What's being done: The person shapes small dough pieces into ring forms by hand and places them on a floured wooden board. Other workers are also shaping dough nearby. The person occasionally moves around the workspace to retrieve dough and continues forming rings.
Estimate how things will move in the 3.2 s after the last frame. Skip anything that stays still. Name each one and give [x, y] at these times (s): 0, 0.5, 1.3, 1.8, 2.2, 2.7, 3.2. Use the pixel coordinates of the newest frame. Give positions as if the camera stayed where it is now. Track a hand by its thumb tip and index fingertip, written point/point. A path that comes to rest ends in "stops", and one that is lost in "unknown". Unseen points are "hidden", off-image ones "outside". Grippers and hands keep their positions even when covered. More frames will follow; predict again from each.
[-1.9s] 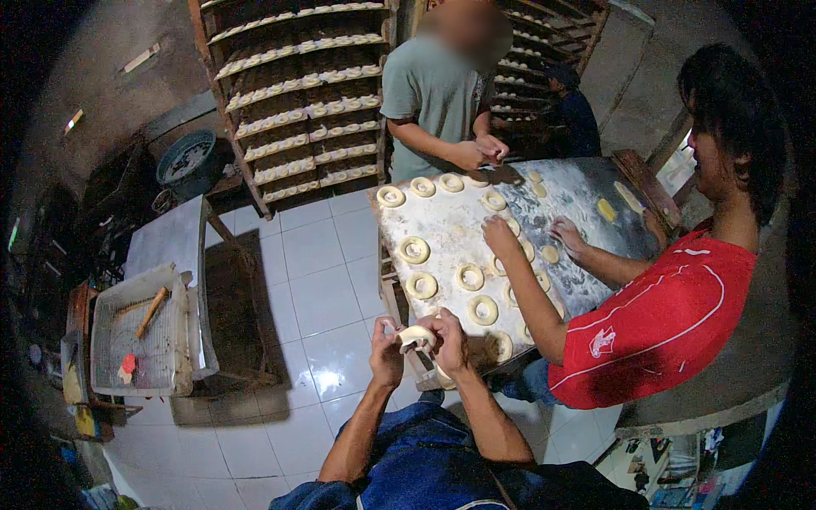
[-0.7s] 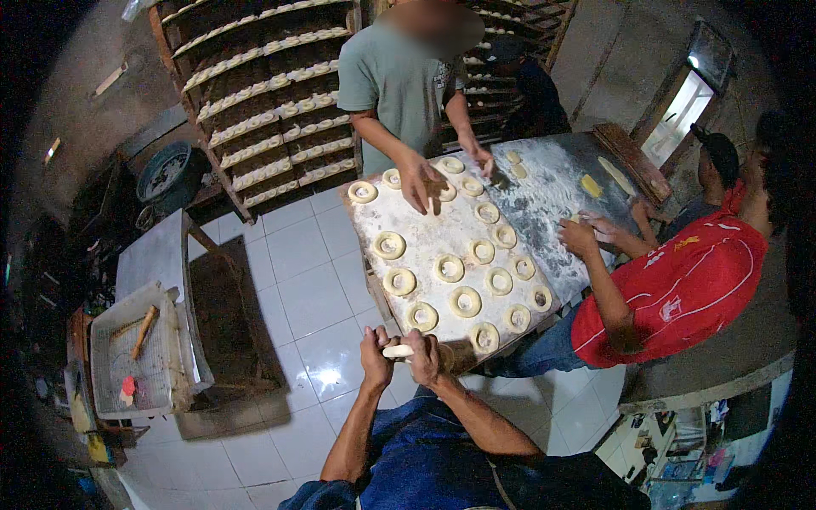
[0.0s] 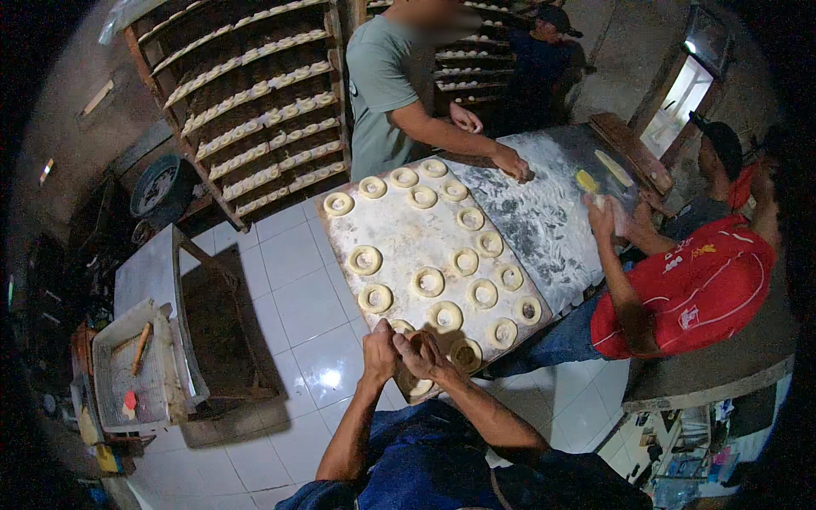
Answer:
pale dough ring: [399, 335] [411, 315] [412, 244] stops
left hand: [385, 322]/[389, 337] [389, 292]/[397, 305] [389, 235]/[381, 231] [417, 260]/[407, 239] [421, 257]/[406, 243] [387, 384]/[390, 363] [273, 404]/[275, 401]
right hand: [393, 341]/[395, 348] [404, 315]/[403, 310] [430, 272]/[448, 247] [448, 346]/[448, 331] [441, 368]/[441, 354] [400, 355]/[373, 349] [326, 406]/[318, 411]

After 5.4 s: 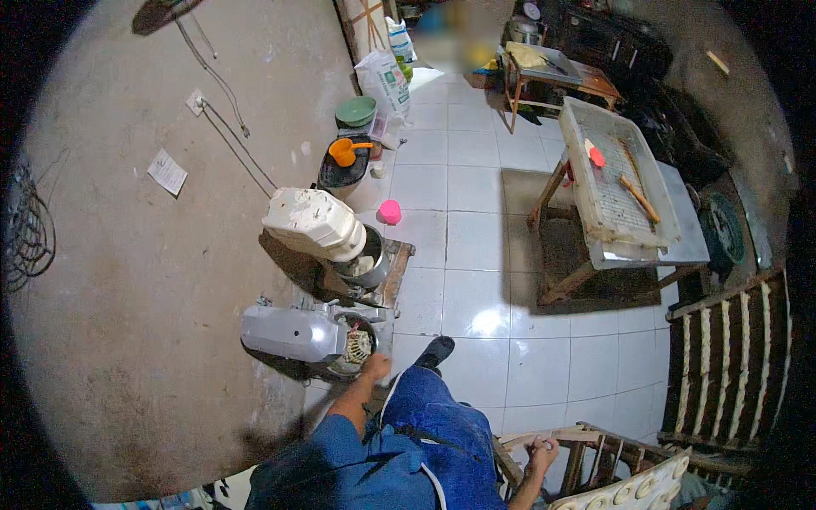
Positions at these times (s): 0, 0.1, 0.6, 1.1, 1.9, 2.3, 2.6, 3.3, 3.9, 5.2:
left hand: [387, 364]/[381, 366] [418, 342]/[414, 344] [394, 332]/[389, 335] [405, 308]/[400, 314] [405, 309]/[400, 315] [406, 316]/[401, 318] [409, 323]/[407, 324] [474, 300]/[467, 301] [536, 424]/[534, 419] [587, 500]/[591, 503]
right hand: [541, 437]/[550, 435] [532, 436]/[540, 432] [510, 432]/[516, 433] [511, 420]/[506, 429] [502, 428]/[500, 431] [495, 425]/[494, 428] [483, 430]/[483, 432] [467, 450]/[472, 450] [529, 493]/[533, 491] [557, 496]/[557, 501]

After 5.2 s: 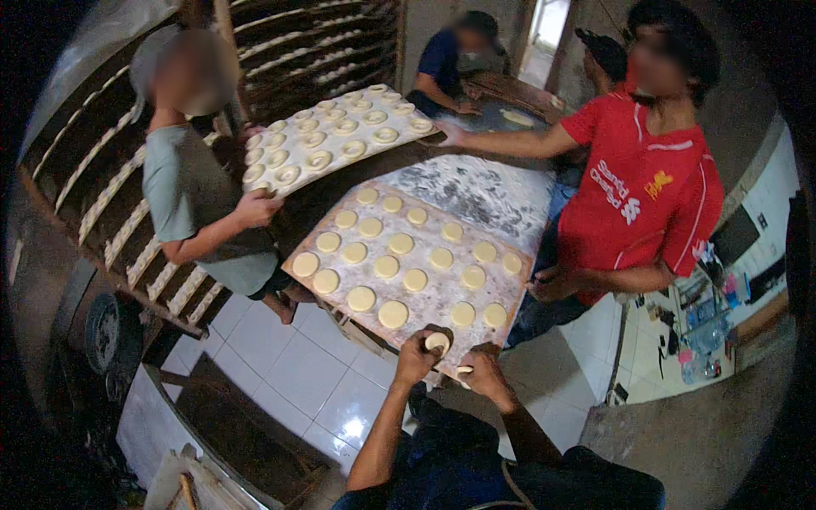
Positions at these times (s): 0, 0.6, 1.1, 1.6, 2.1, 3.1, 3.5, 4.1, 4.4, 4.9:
dough disc shaped into a ring: [437, 343] [426, 343] [431, 267] [401, 315] [366, 385] [421, 287] [445, 343] [445, 339] [445, 341] [453, 364]
flat dough disc: [464, 370] [467, 349] [460, 282] [446, 162] [448, 175] [429, 184] stops
left hand: [439, 349]/[436, 338] [430, 346]/[429, 335] [435, 268]/[433, 260] [404, 317]/[398, 309] [370, 383]/[364, 377] [421, 286]/[420, 285] [439, 338]/[433, 327] [429, 331]/[431, 332] [428, 327]/[436, 337] [418, 358]/[438, 362]
right hand: [463, 374]/[465, 367] [466, 355]/[457, 346] [453, 282]/[455, 277] [444, 166]/[451, 162] [454, 173]/[459, 168] [423, 289]/[432, 273] [447, 350]/[447, 323] [448, 314]/[439, 319] [446, 317]/[439, 322] [458, 345]/[445, 358]

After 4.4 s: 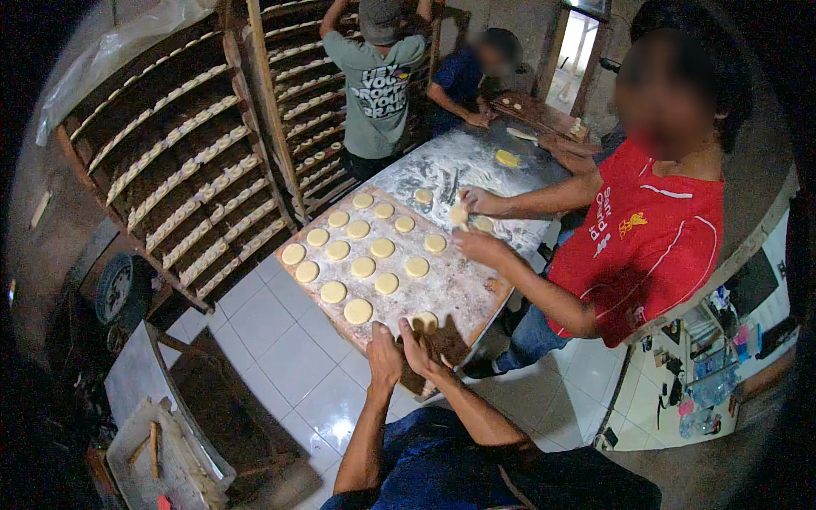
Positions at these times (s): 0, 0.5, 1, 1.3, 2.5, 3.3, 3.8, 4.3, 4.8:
dough disc shaped into a ring: [399, 344] [402, 367] [406, 373] [408, 376] [403, 386] [396, 402] [422, 364] stops
left hand: [382, 327]/[390, 339] [369, 355]/[388, 363] [387, 355]/[400, 366] [390, 354]/[406, 369] [379, 364]/[403, 373] [381, 382]/[397, 390] [395, 346]/[395, 351] [412, 360]/[403, 354] [359, 318]/[351, 306]
right hand: [401, 320]/[401, 326] [406, 349]/[396, 361] [408, 361]/[408, 367] [414, 364]/[412, 367] [408, 374]/[404, 373] [400, 399]/[400, 392] [422, 366]/[434, 346] [424, 366]/[431, 351] [397, 292]/[394, 282]

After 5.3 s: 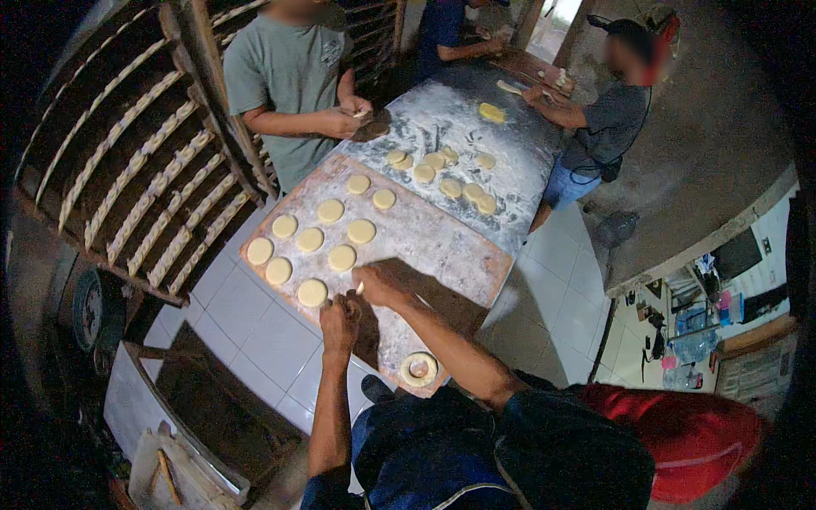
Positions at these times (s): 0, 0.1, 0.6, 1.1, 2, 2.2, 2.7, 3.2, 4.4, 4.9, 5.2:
dough disc shaped into a ring: [347, 303] [344, 307] [415, 290] [490, 232] [420, 347] [405, 362] [406, 372] [427, 364] [434, 343] stops
dough disc shaped into a ring: [361, 287] [370, 307] [509, 211] [480, 215] [480, 215] [480, 215] [480, 215] [480, 215] [480, 215] [478, 220] [493, 226]
left hand: [354, 314]/[342, 306] [356, 314]/[344, 305] [420, 290]/[415, 282] [484, 234]/[481, 236] [420, 350]/[392, 332] [405, 379]/[384, 363] [376, 377]/[388, 373] [391, 365]/[413, 369] [447, 363]/[434, 361] [476, 326]/[460, 317] [494, 297]/[483, 290]
right hand: [362, 295]/[360, 284] [371, 305]/[366, 293] [515, 211]/[518, 204] [492, 235]/[496, 225] [420, 333]/[394, 323] [405, 326]/[400, 342] [399, 349]/[404, 368] [427, 348]/[425, 361] [488, 273]/[478, 251] [477, 214]/[472, 206] [493, 223]/[490, 211]

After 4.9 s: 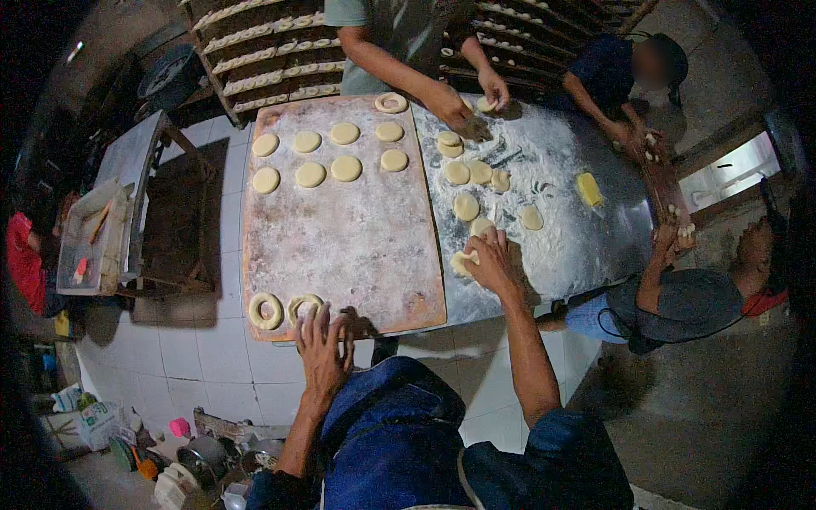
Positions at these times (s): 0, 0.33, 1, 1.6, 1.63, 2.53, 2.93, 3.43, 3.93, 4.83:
dough disc shaped into a ring: [464, 263] [474, 283] [411, 284] [351, 293] [346, 285] [339, 286] [327, 291] [319, 298] [332, 306] [358, 306]
left hand: [346, 339]/[339, 316] [391, 336]/[387, 320] [406, 288]/[404, 284] [350, 300]/[340, 274] [347, 299]/[337, 274] [316, 268]/[328, 285] [305, 270]/[319, 284] [295, 274]/[310, 292] [311, 279]/[327, 299] [337, 305]/[331, 283]
right hand: [470, 257]/[473, 246] [477, 281]/[488, 269] [415, 291]/[428, 271] [365, 279]/[359, 260] [363, 274]/[362, 257] [346, 258]/[343, 289] [329, 266]/[332, 293] [323, 275]/[328, 298] [334, 286]/[338, 311] [484, 264]/[499, 256]

